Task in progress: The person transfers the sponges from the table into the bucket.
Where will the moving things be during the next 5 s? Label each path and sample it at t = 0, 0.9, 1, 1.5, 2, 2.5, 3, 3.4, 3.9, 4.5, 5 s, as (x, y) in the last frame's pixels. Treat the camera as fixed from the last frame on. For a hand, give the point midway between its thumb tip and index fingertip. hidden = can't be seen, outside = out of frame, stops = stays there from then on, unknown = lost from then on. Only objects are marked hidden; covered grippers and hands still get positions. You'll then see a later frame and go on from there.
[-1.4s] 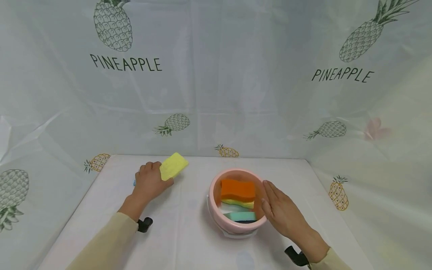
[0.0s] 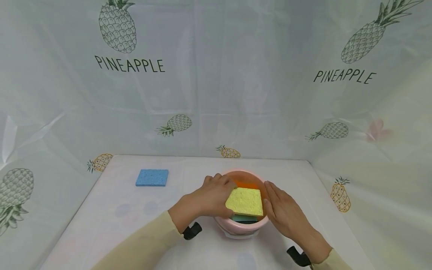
left hand: (236, 205) (236, 197) (236, 196) (240, 197) (237, 197) (227, 184) (197, 173) (181, 174) (160, 172) (140, 178) (142, 177)

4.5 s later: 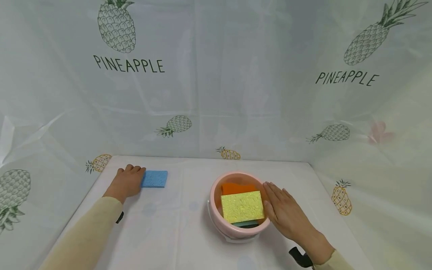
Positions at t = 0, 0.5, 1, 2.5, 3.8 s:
blue rectangular sponge: (153, 178) (153, 179) (153, 178) (230, 210) (237, 193)
pink plastic bucket: (240, 208) (240, 208) (232, 210) (224, 210) (223, 209)
left hand: (138, 179) (141, 178) (140, 180) (213, 207) (223, 197)
right hand: (267, 196) (267, 196) (259, 198) (251, 197) (251, 196)

